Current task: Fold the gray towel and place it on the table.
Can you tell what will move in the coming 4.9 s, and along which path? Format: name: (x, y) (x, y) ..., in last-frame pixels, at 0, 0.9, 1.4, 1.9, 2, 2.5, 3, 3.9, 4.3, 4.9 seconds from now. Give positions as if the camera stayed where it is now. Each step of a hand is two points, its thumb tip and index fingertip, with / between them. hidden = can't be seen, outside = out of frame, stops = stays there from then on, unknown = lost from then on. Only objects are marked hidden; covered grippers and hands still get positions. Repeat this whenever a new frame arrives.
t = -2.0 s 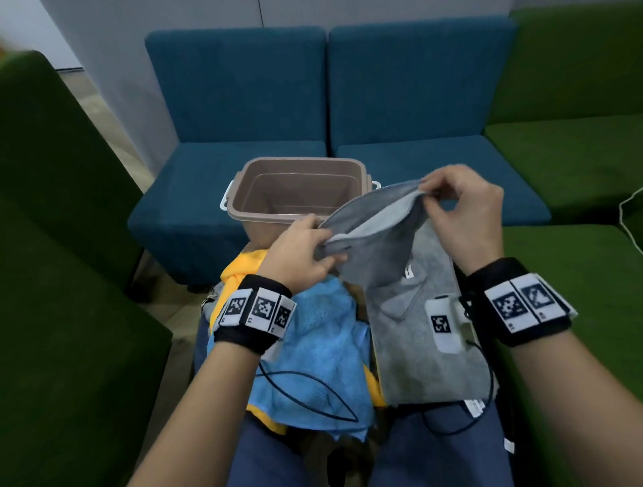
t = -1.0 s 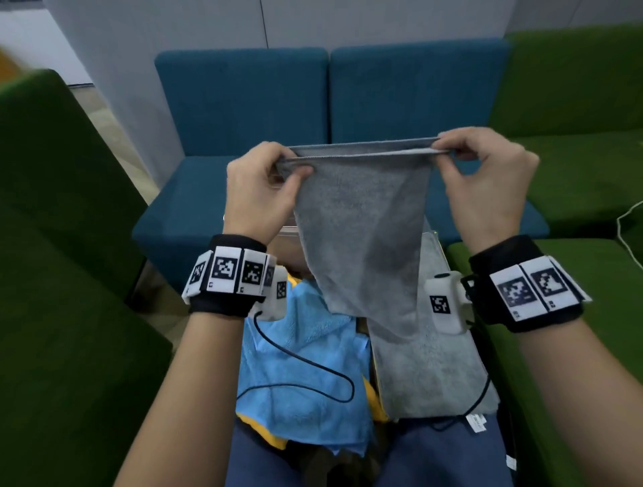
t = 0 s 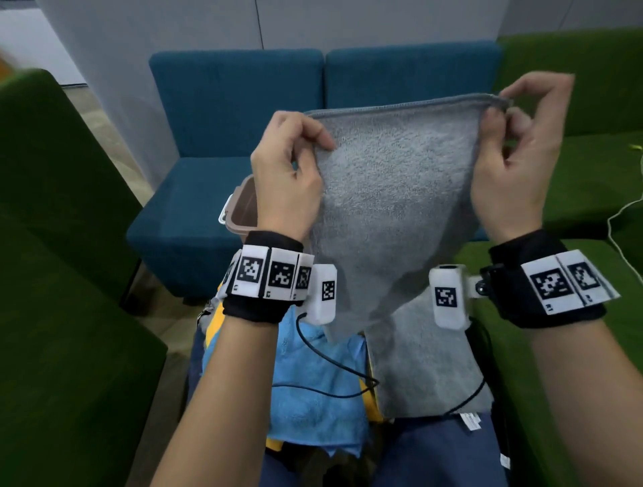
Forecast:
gray towel: (394, 201) (393, 224) (426, 248) (413, 324) (412, 323) (411, 321) (408, 326) (404, 306) (408, 316) (406, 317)
left hand: (299, 151)/(326, 145) (343, 191)/(334, 152) (354, 189)/(349, 135) (368, 286)/(365, 247) (376, 286)/(365, 253) (364, 266)/(365, 263) (368, 274)/(361, 242) (370, 353)/(382, 329) (381, 378)/(386, 354) (404, 415)/(388, 314)
right hand: (494, 113)/(504, 101) (434, 197)/(459, 134) (496, 146)/(497, 125) (433, 287)/(438, 243) (428, 289)/(433, 249) (414, 269)/(423, 236) (414, 275)/(429, 248) (443, 341)/(436, 320) (460, 384)/(453, 352) (453, 365)/(449, 330)

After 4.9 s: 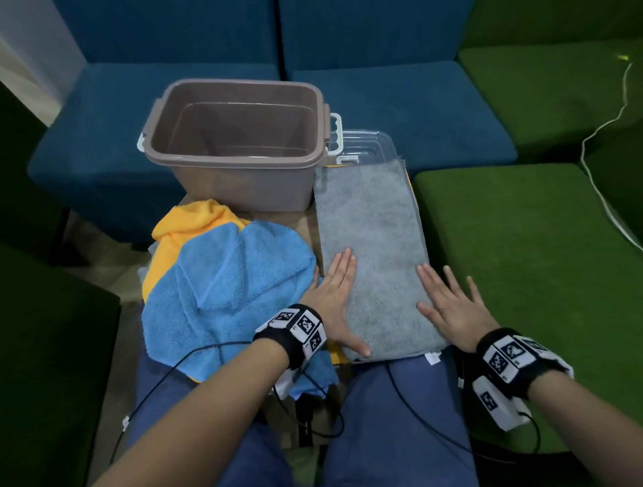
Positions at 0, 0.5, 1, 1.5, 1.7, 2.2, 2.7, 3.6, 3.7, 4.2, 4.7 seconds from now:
gray towel: (374, 256) (384, 261) (375, 238) (383, 242) (384, 248) (382, 236) (377, 225) (380, 225) (379, 230) (381, 251) (383, 266)
left hand: (369, 355)/(354, 254) (371, 359)/(356, 256) (360, 257)/(341, 205) (358, 260)/(337, 205) (359, 258)/(336, 200) (344, 210)/(339, 182) (326, 203)/(331, 173) (376, 251)/(343, 189) (376, 252)/(343, 190) (373, 263)/(366, 223) (379, 345)/(365, 253)
right hand: (421, 303)/(419, 267) (404, 271)/(407, 240) (385, 236)/(382, 209) (439, 226)/(452, 177) (400, 220)/(404, 180) (396, 192)/(403, 190) (401, 184)/(407, 185) (373, 202)/(378, 175) (363, 231)/(366, 198) (381, 266)/(384, 234) (384, 317)/(381, 273)

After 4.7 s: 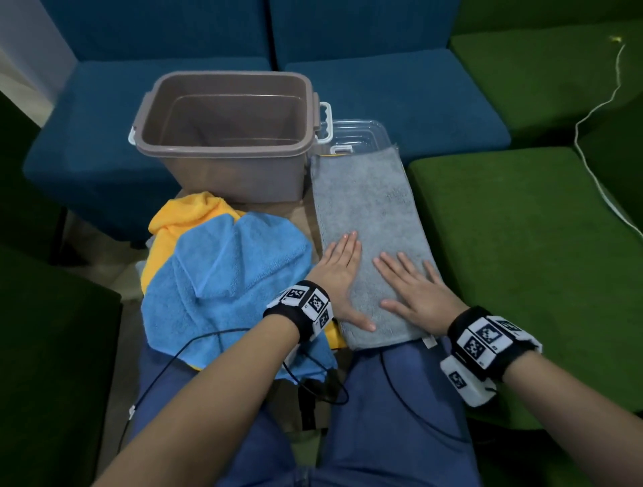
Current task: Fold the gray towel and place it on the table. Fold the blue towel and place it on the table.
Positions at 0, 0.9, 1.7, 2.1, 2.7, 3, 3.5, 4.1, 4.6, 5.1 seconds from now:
gray towel: (372, 243) (291, 177) stops
blue towel: (226, 286) (226, 286) (259, 304) (252, 265) (249, 141) (266, 144) (291, 248) (293, 272) (297, 239) (297, 265)
left hand: (376, 329)/(360, 240) (240, 234)/(235, 230) (216, 259)/(194, 242) (136, 177)/(132, 182) outside (40, 113)/(49, 56) (151, 200)/(151, 220) (198, 243)/(186, 257) (182, 211)/(176, 228) (179, 252)/(173, 267)
right hand: (380, 302)/(376, 259) (314, 260)/(310, 259) (255, 277)/(261, 261) (306, 221)/(316, 218) (410, 49)/(426, 53) (421, 88)/(443, 81) (363, 225)/(363, 241) (351, 241)/(359, 243) (370, 197)/(371, 199) (377, 242)/(372, 226)

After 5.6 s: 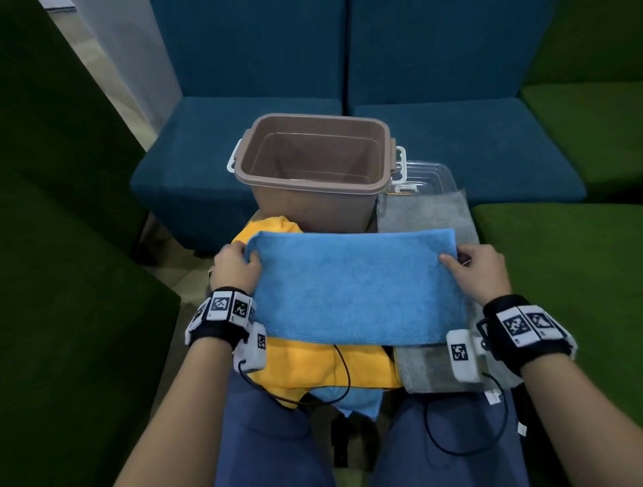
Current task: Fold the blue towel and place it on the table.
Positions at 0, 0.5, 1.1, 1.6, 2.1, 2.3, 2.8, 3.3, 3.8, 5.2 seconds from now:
blue towel: (354, 288) (350, 294) (349, 298) (349, 296) (345, 295) (347, 294) (340, 295) (371, 292) (396, 194) (452, 272)
left hand: (251, 253)/(247, 265) (246, 254)/(243, 273) (246, 252)/(242, 273) (249, 255)/(239, 263) (298, 292)/(285, 261) (279, 282)/(263, 257) (272, 301)/(245, 292) (351, 257)/(355, 234) (312, 110)/(299, 103) (383, 227)/(377, 227)
right hand: (442, 256)/(446, 262) (433, 273)/(430, 265) (440, 267)/(444, 269) (439, 270)/(443, 259) (403, 291)/(403, 262) (412, 287)/(416, 259) (388, 295)/(392, 259) (376, 244)/(353, 234) (498, 98)/(490, 106) (496, 228)/(488, 222)

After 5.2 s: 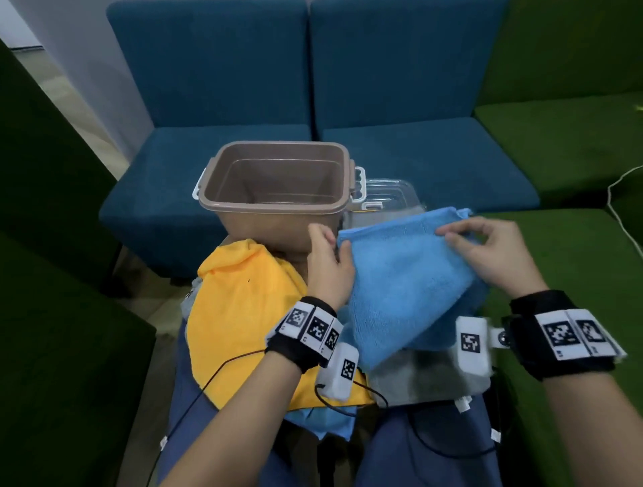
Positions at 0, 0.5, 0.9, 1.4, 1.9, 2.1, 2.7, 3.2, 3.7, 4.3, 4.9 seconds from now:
blue towel: (410, 283) (400, 259) (389, 256) (390, 254) (399, 288) (401, 297) (401, 299) (399, 286) (394, 281) (394, 288) (396, 303)
left hand: (343, 244)/(336, 245) (364, 249)/(363, 219) (359, 245)/(348, 218) (367, 304)/(341, 262) (365, 309)/(354, 272) (379, 345)/(347, 292) (360, 279)/(348, 245) (352, 262)/(351, 233) (391, 331)/(364, 270) (398, 392)/(382, 296) (389, 403)/(380, 297)
right hand: (447, 239)/(438, 234) (426, 244)/(429, 217) (412, 237)/(413, 217) (419, 288)/(438, 267) (443, 291)/(440, 281) (431, 334)/(423, 305) (432, 285)/(430, 265) (427, 269)/(423, 239) (369, 267)/(357, 243) (368, 300)/(366, 267) (415, 350)/(402, 315)

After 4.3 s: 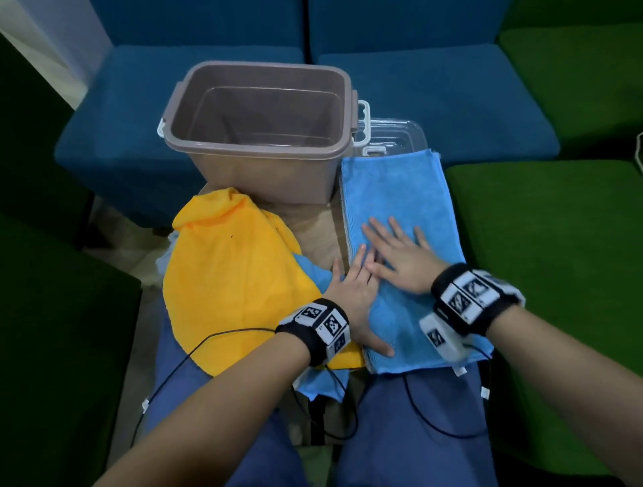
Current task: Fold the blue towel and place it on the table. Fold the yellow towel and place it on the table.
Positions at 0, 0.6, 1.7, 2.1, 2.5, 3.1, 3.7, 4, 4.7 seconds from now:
blue towel: (407, 256) (411, 286) (422, 276) (382, 300) stops
yellow towel: (239, 281) (239, 281) (239, 281) (239, 281) (239, 281) (250, 300) (246, 282) (286, 235) (294, 243)
left hand: (394, 356)/(381, 255) (384, 367)/(379, 256) (386, 317)/(369, 234) (352, 266)/(346, 247) (249, 262)/(236, 247) (250, 261)/(228, 245) (285, 283)/(295, 272) (187, 238)/(201, 217) (320, 284)/(301, 262)
right hand: (367, 260)/(365, 223) (415, 315)/(403, 276) (413, 313)/(417, 235) (391, 275)/(403, 249) (301, 299)/(300, 302) (322, 359)/(312, 327) (323, 239)/(328, 246) (423, 156)/(428, 161) (363, 195)/(364, 199)

